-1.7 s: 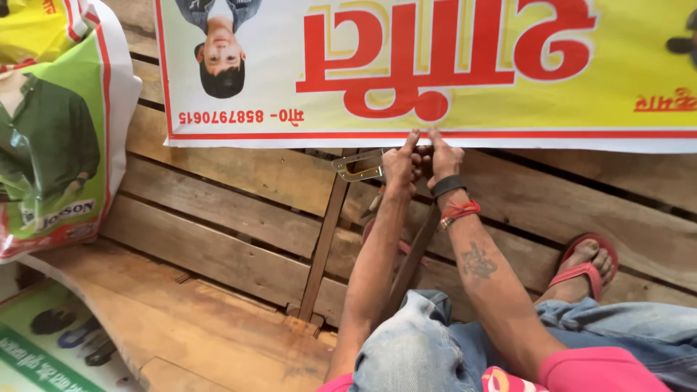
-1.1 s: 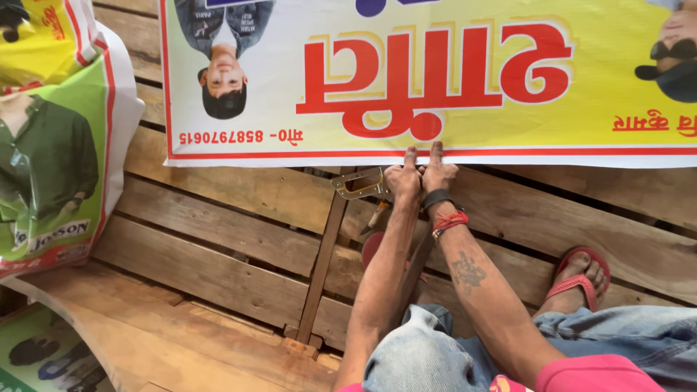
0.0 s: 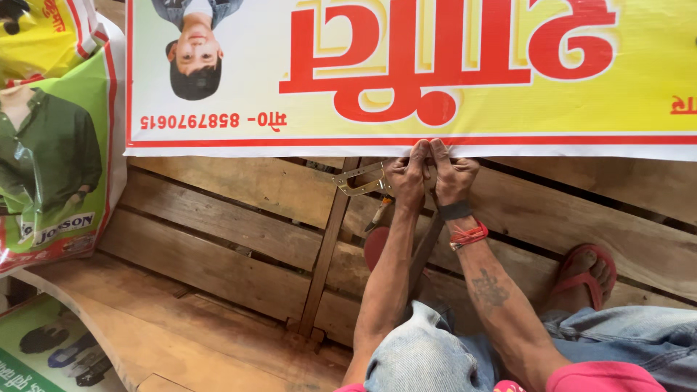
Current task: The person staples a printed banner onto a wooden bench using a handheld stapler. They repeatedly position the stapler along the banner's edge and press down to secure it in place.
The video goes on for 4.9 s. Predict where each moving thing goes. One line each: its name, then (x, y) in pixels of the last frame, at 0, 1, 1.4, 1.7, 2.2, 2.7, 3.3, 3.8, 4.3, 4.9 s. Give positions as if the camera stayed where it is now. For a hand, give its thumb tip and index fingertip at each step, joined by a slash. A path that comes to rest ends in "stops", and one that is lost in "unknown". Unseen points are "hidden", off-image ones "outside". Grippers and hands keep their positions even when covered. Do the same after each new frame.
yellow and white banner with red lettering: (419, 65) (411, 80) (413, 74) (424, 75) (404, 82) (387, 91) (414, 93) (417, 81) (425, 79) (395, 81)
metal staple gun: (364, 180) (359, 217) (408, 196) (433, 177) (402, 172) (310, 256) (287, 236) (304, 239) stops
left hand: (422, 142)/(427, 139) (363, 227)/(365, 214) (378, 215)/(374, 212) (394, 204)/(384, 207) (381, 207)/(371, 210) (309, 284)/(304, 269) (313, 245)/(282, 236) (416, 212)/(407, 201) (428, 232)/(421, 221) (489, 182)/(488, 197)
right hand: (436, 141)/(433, 157) (432, 153)/(427, 156) (423, 160)/(419, 161) (419, 165)/(416, 162) (399, 179)/(396, 173) (394, 176)/(392, 177) (425, 169)/(427, 174) (553, 136)/(541, 176) (602, 133)/(597, 179) (519, 174)/(511, 182)

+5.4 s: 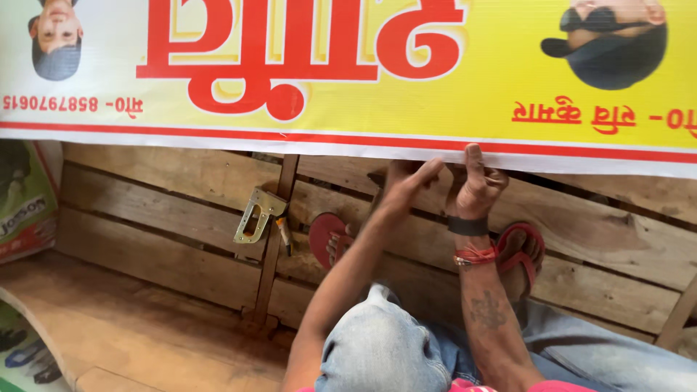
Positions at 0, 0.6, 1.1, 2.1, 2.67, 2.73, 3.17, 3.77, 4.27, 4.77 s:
yellow and white banner with red lettering: (316, 60) (310, 61) (307, 53) (296, 40) (296, 43) (302, 41) (354, 60) (346, 73) (358, 62) (353, 67)
metal staple gun: (259, 216) (260, 209) (263, 214) (382, 149) (377, 152) (368, 167) (260, 201) (255, 217) stops
left hand: (431, 163)/(440, 154) (299, 241)/(253, 214) (269, 224)/(257, 215) (341, 176)/(329, 186) (346, 201)/(339, 200) (337, 212)/(331, 206) (267, 220)/(257, 217) (292, 156)/(302, 155) (300, 151)/(310, 146) (319, 147)/(326, 174)
right hand: (473, 151)/(473, 158) (473, 135)/(468, 151) (444, 135)/(436, 148) (386, 152)/(384, 147) (390, 158)/(389, 156) (402, 154)/(398, 154) (497, 120)/(490, 128) (522, 102)/(518, 109) (354, 147)/(359, 155) (340, 145)/(340, 146)

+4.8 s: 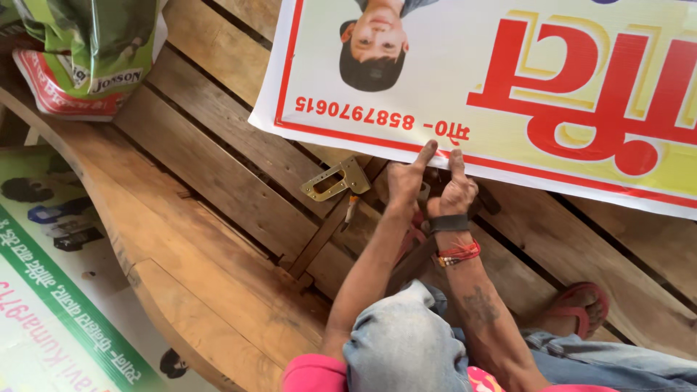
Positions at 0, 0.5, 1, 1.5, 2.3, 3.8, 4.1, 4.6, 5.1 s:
yellow and white banner with red lettering: (517, 82) (524, 77) (524, 60) (490, 61) (485, 55) (475, 72) (467, 87) (453, 90) (440, 108)
metal staple gun: (337, 181) (337, 181) (337, 181) (329, 179) (375, 167) (307, 201) (316, 200) (320, 199) (315, 207)
left hand: (433, 143)/(423, 172) (428, 148)/(431, 152) (418, 152)/(424, 155) (351, 202)/(325, 173) (343, 203)/(342, 189) (311, 214)/(295, 203) (338, 208)/(313, 196) (355, 222)/(318, 199) (337, 231)/(313, 205)
right hand: (457, 151)/(452, 151) (445, 155)/(443, 157) (450, 144)/(444, 150) (437, 134)/(435, 135) (427, 132)/(425, 127) (424, 145)/(427, 139) (437, 144)/(435, 142) (365, 143)/(360, 147) (351, 136)/(360, 147)

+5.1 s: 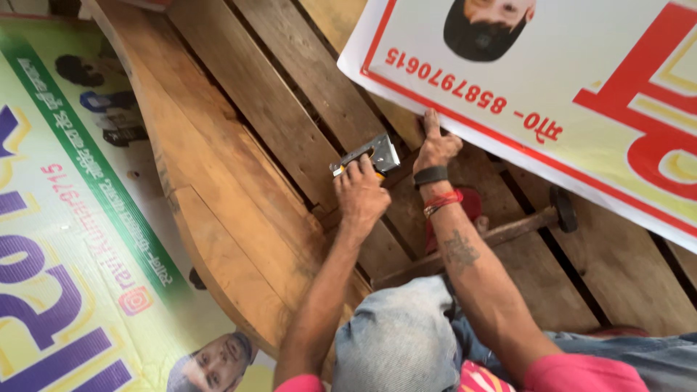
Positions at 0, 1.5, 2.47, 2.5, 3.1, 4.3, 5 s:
yellow and white banner with red lettering: (555, 87) (527, 102) (542, 88) (541, 90) (527, 92) (514, 101) (519, 96)
metal staple gun: (367, 159) (396, 134) (365, 147) (366, 147) (366, 146) (368, 161) (374, 133)
left hand: (382, 188)/(365, 155) (396, 153)/(384, 154) (374, 165)/(368, 157) (375, 165)/(367, 157) (377, 168)/(365, 167) (374, 169)/(361, 164) (367, 159)/(368, 152)
right hand: (432, 94)/(438, 108) (422, 112)/(425, 143) (424, 91)/(429, 116) (423, 91)/(430, 120) (420, 95)/(424, 98) (419, 104)/(428, 113) (417, 98)/(426, 135)

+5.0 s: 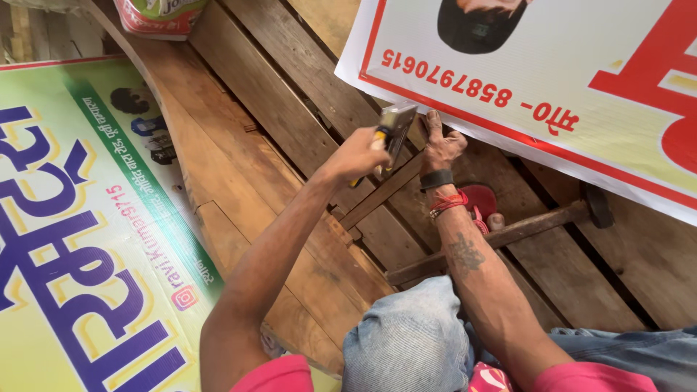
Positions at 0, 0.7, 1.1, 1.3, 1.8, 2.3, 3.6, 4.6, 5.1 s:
yellow and white banner with red lettering: (550, 76) (533, 89) (540, 85) (542, 79) (618, 86) (634, 70) (606, 55) (669, 81) outside
metal staple gun: (390, 134) (401, 128) (397, 132) (385, 149) (397, 163) (383, 151) stops
hammer with wooden handle: (503, 235) (503, 235) (503, 235) (503, 235) (503, 235) (503, 235) (398, 147) (488, 175) (465, 200)
left hand: (386, 161)/(386, 154) (403, 153)/(391, 148) (405, 147)/(392, 148) (392, 165)/(385, 164) (395, 182)/(388, 167) (491, 224)/(492, 202) (414, 158)/(391, 146) (479, 194)/(464, 183) (470, 215)/(464, 211)
right hand: (434, 92)/(446, 129) (430, 105)/(440, 142) (424, 108)/(425, 128) (420, 99)/(422, 105) (489, 111)/(485, 121) (520, 108)/(525, 105) (505, 105)/(518, 94) (624, 132)/(602, 171) outside

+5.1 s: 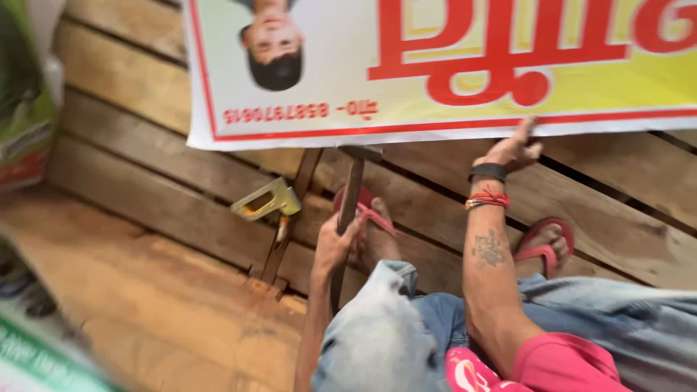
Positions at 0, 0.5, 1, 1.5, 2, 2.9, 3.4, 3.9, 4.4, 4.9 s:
yellow and white banner with red lettering: (457, 60) (437, 62) (407, 49) (400, 56) (400, 56) (430, 21) (416, 42) (405, 50) (382, 44) (392, 65)
metal staple gun: (268, 200) (268, 200) (269, 202) (287, 189) (352, 129) (358, 124) (318, 176) (318, 176) (322, 179) (316, 189)
hammer with wooden handle: (348, 207) (373, 214) (358, 237) stops
left hand: (362, 219)/(359, 220) (362, 219)/(347, 220) (300, 225)/(263, 198) (297, 211)/(287, 193) (356, 146)/(352, 147) (364, 140)/(355, 139) (320, 196)/(311, 190) (330, 196)/(312, 189) (329, 198)/(311, 188) (316, 209)/(305, 201)
right hand: (540, 111)/(530, 120) (504, 105)/(501, 120) (386, 88)/(402, 119) (383, 91)/(407, 110) (380, 93)/(401, 109) (371, 100)/(383, 129) (443, 86)/(447, 103) (390, 95)/(395, 95) (386, 89)/(393, 98) (387, 98)/(385, 100)

